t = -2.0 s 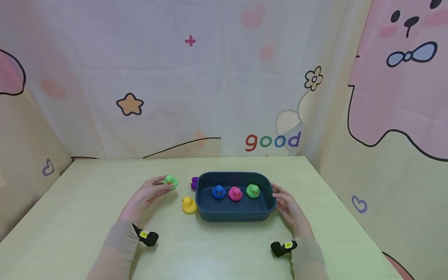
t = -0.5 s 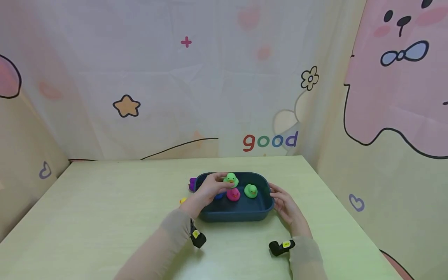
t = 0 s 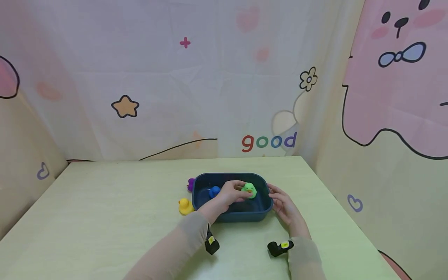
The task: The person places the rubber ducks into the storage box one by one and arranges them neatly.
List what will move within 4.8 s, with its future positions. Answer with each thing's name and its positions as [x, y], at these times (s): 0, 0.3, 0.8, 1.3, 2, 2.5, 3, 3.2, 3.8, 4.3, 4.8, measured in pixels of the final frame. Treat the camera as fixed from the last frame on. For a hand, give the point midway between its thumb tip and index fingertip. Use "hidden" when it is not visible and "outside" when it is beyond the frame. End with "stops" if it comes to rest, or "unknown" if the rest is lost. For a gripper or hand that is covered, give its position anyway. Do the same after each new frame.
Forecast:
green rubber duck: [249, 190] [254, 197] [255, 203] [255, 206] stops
left hand: [251, 185] [256, 192] [257, 198] [255, 201] [253, 202] [244, 195] [222, 185] [212, 182] [196, 184] [193, 189] [194, 196]

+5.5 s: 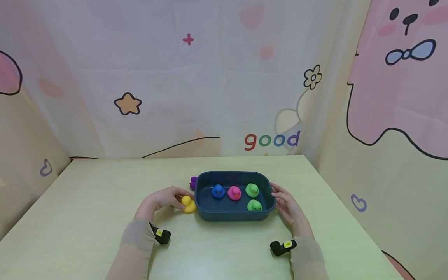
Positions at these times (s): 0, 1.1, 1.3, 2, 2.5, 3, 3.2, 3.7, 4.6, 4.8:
yellow rubber duck: [188, 205] [181, 191] [181, 190] [182, 179] [197, 178] [217, 179] [225, 180] [235, 190] [239, 205] [239, 205]
left hand: [195, 199] [190, 189] [190, 187] [188, 175] [201, 174] [219, 176] [227, 177] [238, 185] [241, 200] [241, 201]

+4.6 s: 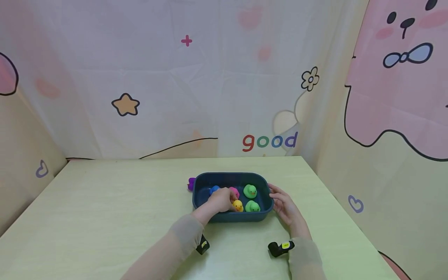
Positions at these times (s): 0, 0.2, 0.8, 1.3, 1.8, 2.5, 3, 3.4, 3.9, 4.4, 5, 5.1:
purple rubber duck: [191, 184] [191, 184] [191, 184] [191, 184] [191, 184] [192, 183] [191, 181] [186, 179] [177, 181] [175, 183] stops
left hand: [239, 202] [239, 202] [231, 188] [207, 171] [199, 175] [201, 181] [199, 178] [193, 173] [184, 174] [181, 177] stops

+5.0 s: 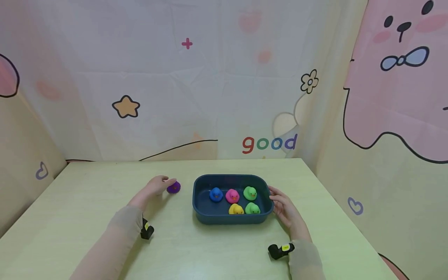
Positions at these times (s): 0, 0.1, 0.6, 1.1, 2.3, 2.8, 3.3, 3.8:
purple rubber duck: [174, 187] [174, 187] [173, 186] [174, 186] [186, 173] [204, 177] [216, 189] [218, 202]
left hand: [178, 177] [180, 176] [183, 183] [183, 184] [195, 171] [211, 174] [222, 186] [223, 199]

